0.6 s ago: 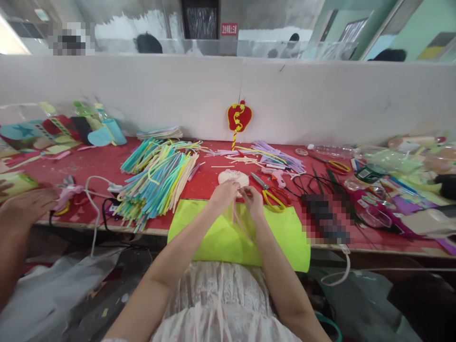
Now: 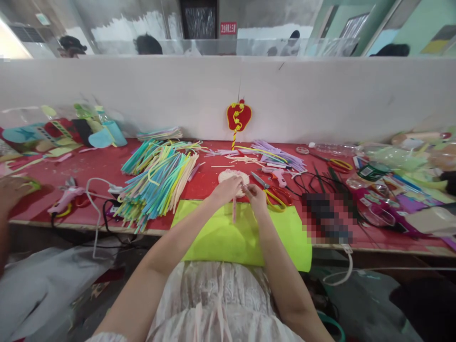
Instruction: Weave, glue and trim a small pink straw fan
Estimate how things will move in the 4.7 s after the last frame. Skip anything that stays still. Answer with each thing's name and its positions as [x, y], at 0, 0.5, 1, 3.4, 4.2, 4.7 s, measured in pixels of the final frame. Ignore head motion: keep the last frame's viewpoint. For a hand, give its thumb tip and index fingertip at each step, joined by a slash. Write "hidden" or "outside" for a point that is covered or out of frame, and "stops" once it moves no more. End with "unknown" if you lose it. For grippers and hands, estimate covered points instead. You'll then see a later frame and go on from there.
long pink pipe cleaner: [241, 191] [231, 189] [231, 190] [213, 175] [238, 192] [237, 191]

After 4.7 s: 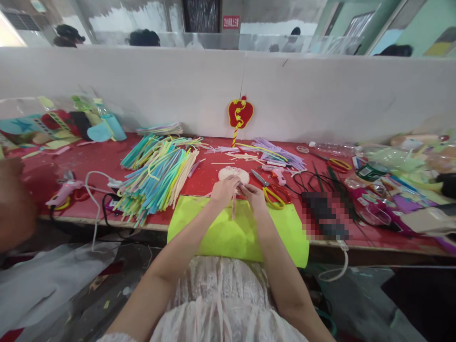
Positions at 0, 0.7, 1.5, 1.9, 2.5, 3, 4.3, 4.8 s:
long pink pipe cleaner: [237, 188] [212, 188] [239, 187] [238, 187] [239, 186] [239, 186] [236, 189] [237, 190]

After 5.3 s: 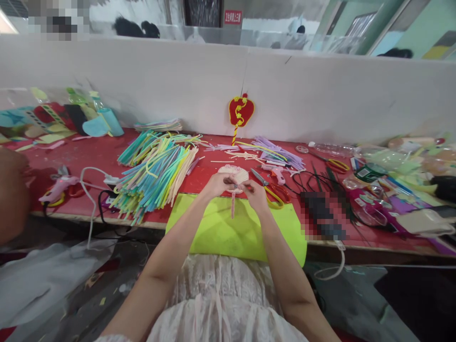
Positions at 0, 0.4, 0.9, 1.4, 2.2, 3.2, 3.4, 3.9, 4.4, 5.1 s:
long pink pipe cleaner: [237, 188] [236, 188] [235, 187] [236, 186] [235, 185] [235, 182] [235, 179] stops
left hand: [235, 187]/[236, 185] [236, 186]/[237, 184] [234, 186]/[236, 183] [235, 186]/[236, 183] [236, 185]/[236, 181] [237, 182]/[237, 180] [238, 180]/[236, 180] [238, 178]/[236, 178] [236, 173]/[236, 178] [237, 178]/[234, 177]

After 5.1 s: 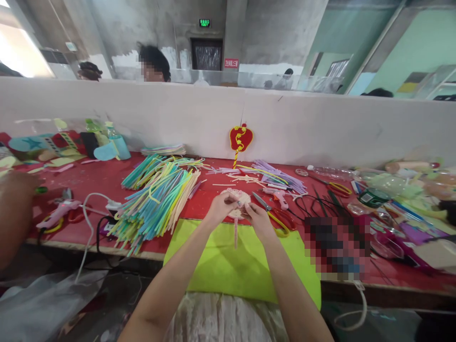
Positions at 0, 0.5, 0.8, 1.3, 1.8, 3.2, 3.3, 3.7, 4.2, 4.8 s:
long pink pipe cleaner: [237, 204] [233, 209] [229, 210] [227, 215] [229, 212] stops
left hand: [240, 204]/[238, 203] [237, 204]/[234, 204] [236, 202]/[236, 198] [238, 206]/[239, 199] [234, 204]/[232, 201] [237, 207]/[235, 207] [235, 206]/[233, 206] [231, 213]/[231, 213] [232, 208]/[231, 210] [229, 210]/[229, 211]
right hand: [245, 205]/[241, 208] [239, 207]/[238, 208] [241, 203]/[241, 204] [242, 202]/[238, 204] [237, 205]/[233, 205] [239, 204]/[238, 206] [238, 203]/[237, 207] [235, 212]/[234, 211] [236, 206]/[235, 206] [233, 212]/[233, 205]

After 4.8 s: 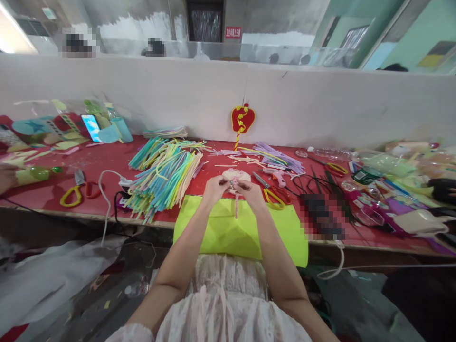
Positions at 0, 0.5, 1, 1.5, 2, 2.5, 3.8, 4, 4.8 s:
long pink pipe cleaner: [233, 185] [230, 190] [233, 196] [233, 194] [232, 195] [231, 192] [238, 199] stops

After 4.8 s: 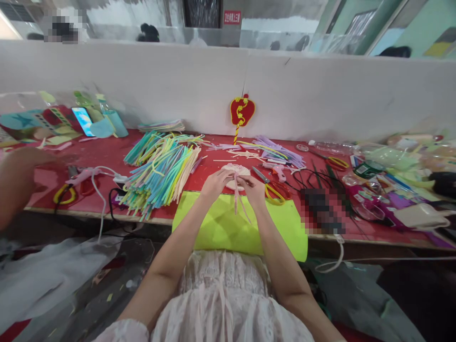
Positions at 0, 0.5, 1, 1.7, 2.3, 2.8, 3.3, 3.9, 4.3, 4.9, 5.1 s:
long pink pipe cleaner: [239, 192] [238, 192] [235, 192] [232, 198] [227, 193] [227, 192] [227, 193] [227, 192] stops
left hand: [234, 178]/[236, 175] [233, 179]/[237, 175] [229, 178]/[233, 172] [234, 185]/[235, 181] [235, 187]/[237, 181] [234, 187]/[236, 182] stops
right hand: [239, 180]/[237, 177] [238, 179]/[236, 178] [237, 177]/[232, 178] [238, 186]/[234, 186] [238, 184]/[237, 185] [238, 185]/[237, 186] stops

